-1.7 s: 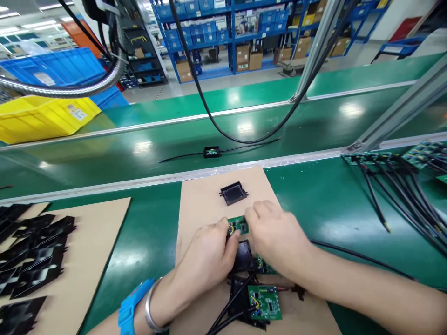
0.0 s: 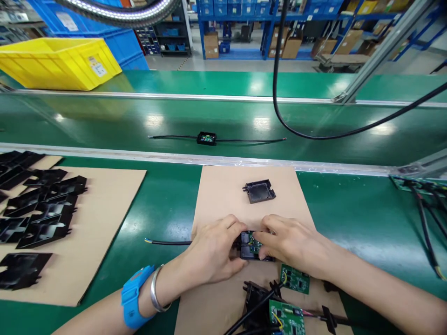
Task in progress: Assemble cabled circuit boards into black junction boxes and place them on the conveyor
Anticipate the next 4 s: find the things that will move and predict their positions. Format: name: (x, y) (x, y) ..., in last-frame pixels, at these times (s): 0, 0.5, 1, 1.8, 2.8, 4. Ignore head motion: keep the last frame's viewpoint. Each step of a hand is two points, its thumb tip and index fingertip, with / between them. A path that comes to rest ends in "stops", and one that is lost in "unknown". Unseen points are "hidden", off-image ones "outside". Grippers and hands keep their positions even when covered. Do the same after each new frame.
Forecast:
left hand: (241, 261)/(248, 235) (242, 263)/(247, 235) (243, 263)/(246, 236) (243, 264)/(243, 240) (231, 250)/(233, 252) (235, 247)/(239, 243)
right hand: (259, 246)/(263, 245) (264, 247)/(265, 255) (255, 244)/(261, 249) (250, 244)/(258, 252) (261, 242)/(257, 245) (258, 247)/(256, 251)

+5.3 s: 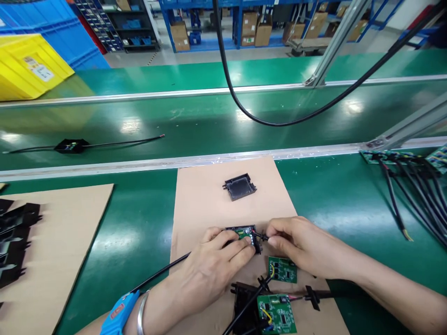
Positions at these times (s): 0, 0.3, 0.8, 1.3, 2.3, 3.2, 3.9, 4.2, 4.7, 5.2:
green circuit board with cables: (243, 234) (241, 233) (234, 233) (242, 230) (240, 230) (244, 232) (243, 231) (248, 241) (243, 220) (191, 136)
black junction box: (244, 237) (243, 237) (237, 238) (244, 234) (241, 234) (243, 235) (245, 235) (248, 242) (243, 220) (191, 136)
left hand: (233, 260)/(255, 250) (239, 259)/(255, 251) (239, 260)/(254, 251) (235, 259)/(255, 247) (241, 261)/(255, 245) (228, 260)/(253, 244) (234, 261)/(252, 244) (226, 258)/(240, 234) (192, 219)/(195, 222) (241, 192)/(237, 167)
right hand: (274, 239)/(279, 250) (269, 239)/(269, 254) (268, 236)/(277, 252) (268, 239)/(269, 246) (268, 244)/(264, 245) (266, 245)/(261, 238) (273, 242)/(269, 255) (272, 241)/(261, 239) (294, 208)/(289, 213) (279, 198)/(277, 199)

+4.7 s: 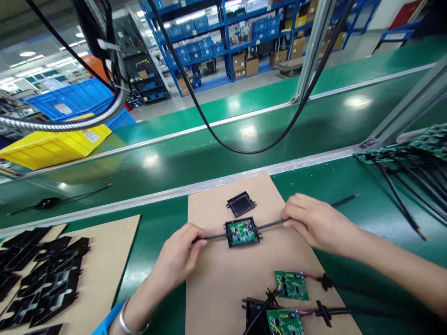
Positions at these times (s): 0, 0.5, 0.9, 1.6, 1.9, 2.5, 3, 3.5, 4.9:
green circuit board with cables: (242, 233) (194, 169) stops
black junction box: (242, 233) (194, 169) stops
green circuit board with cables: (291, 285) (291, 285) (271, 263) (243, 247) (247, 254) (245, 258) (246, 258) (247, 260) (243, 257)
black junction box: (241, 204) (240, 202) (255, 249) (243, 258) stops
left hand: (201, 236)/(205, 239) (242, 208)/(236, 186) (266, 273)/(259, 244) (245, 270)/(237, 238) (243, 273)/(248, 244) (242, 271)/(247, 240) (229, 258)/(233, 264) (235, 246)/(230, 269) (231, 261)/(236, 265)
right hand: (287, 217)/(285, 222) (272, 209)/(272, 211) (286, 263)/(287, 267) (256, 251)/(253, 247) (260, 257)/(255, 252) (255, 253)/(252, 257) (256, 254)/(254, 257) (257, 254)/(254, 257) (242, 281)/(249, 272)

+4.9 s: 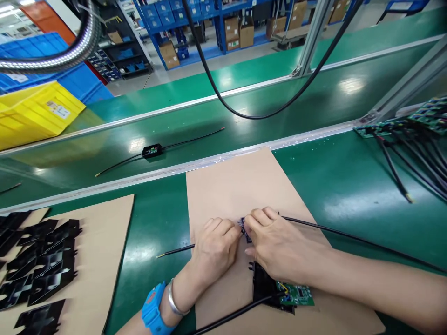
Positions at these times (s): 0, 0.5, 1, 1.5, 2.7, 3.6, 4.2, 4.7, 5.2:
green circuit board with cables: (245, 230) (268, 214) (238, 200) (234, 207) (279, 201) (260, 206) (285, 210) (291, 228) (232, 132)
black junction box: (245, 230) (268, 215) (239, 201) (235, 209) (279, 202) (260, 207) (285, 212) (291, 228) (232, 132)
left hand: (235, 234)/(239, 237) (251, 245)/(270, 233) (255, 245)/(266, 237) (250, 245)/(265, 237) (251, 243)/(264, 216) (249, 251)/(266, 243) (255, 244)/(270, 222) (215, 249)/(218, 242) (199, 157)/(200, 149)
right hand: (246, 250)/(252, 242) (290, 221)/(282, 222) (285, 217)/(277, 230) (283, 217)/(278, 229) (278, 217)/(273, 223) (277, 221)/(272, 224) (277, 218)/(271, 223) (306, 213)/(300, 209) (271, 128)/(267, 128)

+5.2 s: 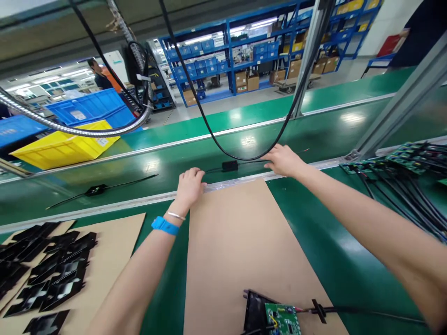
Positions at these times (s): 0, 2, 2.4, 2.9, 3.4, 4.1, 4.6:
green circuit board with cables: (230, 166) (171, 193) stops
black junction box: (230, 166) (171, 193) stops
green circuit board with cables: (282, 320) (273, 302) (270, 308) (264, 283) (255, 306) (264, 309) (261, 310)
black junction box: (256, 312) (250, 301) (251, 313) (268, 318) (262, 317) (262, 310) (260, 311)
row of three black junction boxes: hidden (180, 257) (243, 241) stops
left hand: (204, 182)/(205, 176) (195, 247)/(195, 233) (250, 250)/(249, 223) (262, 295)/(257, 297) (261, 318)/(261, 315) outside/(257, 294) (239, 317)/(250, 319)
right hand: (264, 162)/(262, 162) (280, 322)/(254, 289) (269, 333)/(259, 293) (275, 301)/(264, 271) (279, 314)/(263, 308) (272, 316)/(273, 313) (271, 304)/(274, 315)

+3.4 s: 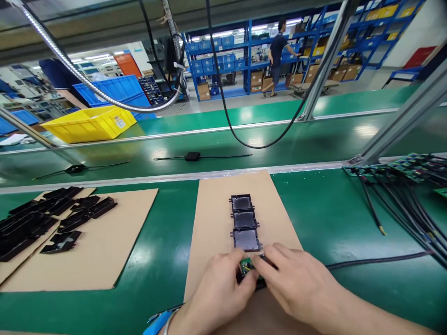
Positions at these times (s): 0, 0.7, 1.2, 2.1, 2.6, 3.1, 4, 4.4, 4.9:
green circuit board with cables: (247, 266) (252, 269) (251, 268) (248, 261) (257, 258) (251, 253) (251, 252) (259, 257) (245, 163)
black junction box: (253, 274) (251, 271) (250, 268) (247, 266) (257, 260) (253, 256) (252, 255) (259, 259) (244, 164)
left hand: (252, 272)/(252, 271) (253, 292)/(250, 259) (233, 272)/(242, 275) (229, 271)/(237, 275) (244, 283)/(253, 275) (254, 279)/(267, 275) (250, 280)/(264, 275) (235, 275)/(251, 259) (216, 170)/(214, 171)
right hand: (267, 271)/(255, 265) (261, 276)/(262, 274) (261, 268)/(262, 275) (254, 273)/(253, 274) (279, 273)/(264, 253) (278, 264)/(277, 272) (280, 261)/(270, 263) (287, 262)/(279, 258) (272, 159)/(271, 160)

